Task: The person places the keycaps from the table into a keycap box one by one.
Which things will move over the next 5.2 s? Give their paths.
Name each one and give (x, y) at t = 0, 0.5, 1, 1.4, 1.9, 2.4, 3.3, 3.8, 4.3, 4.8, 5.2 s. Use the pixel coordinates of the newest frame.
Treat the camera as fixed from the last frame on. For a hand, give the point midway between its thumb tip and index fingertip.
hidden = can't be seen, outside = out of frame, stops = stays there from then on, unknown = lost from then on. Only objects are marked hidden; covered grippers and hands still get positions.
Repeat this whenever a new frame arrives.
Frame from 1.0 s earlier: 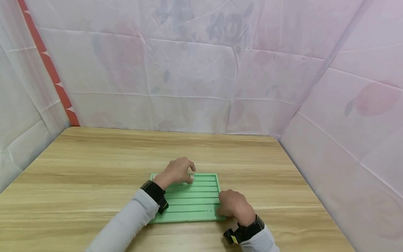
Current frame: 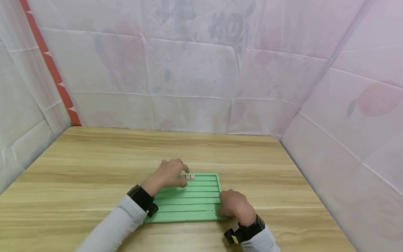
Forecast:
small pale pink keycap: hidden hidden hidden (127, 212) (127, 212) (127, 212) (127, 212) (128, 210) (129, 210) (130, 198) (130, 198)

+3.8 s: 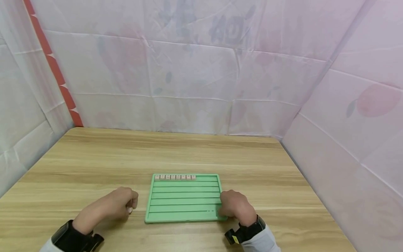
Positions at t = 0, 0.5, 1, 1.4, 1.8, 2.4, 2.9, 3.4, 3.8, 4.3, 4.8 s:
small pale pink keycap: (130, 210) (130, 210) (131, 198) (131, 198) (134, 194) (138, 195) (139, 194) (140, 195) (145, 194) (148, 191) (151, 191)
left hand: (133, 214) (132, 213) (136, 202) (136, 201) (138, 199) (140, 200) (142, 200) (147, 200) (153, 199) (155, 197) (156, 196)

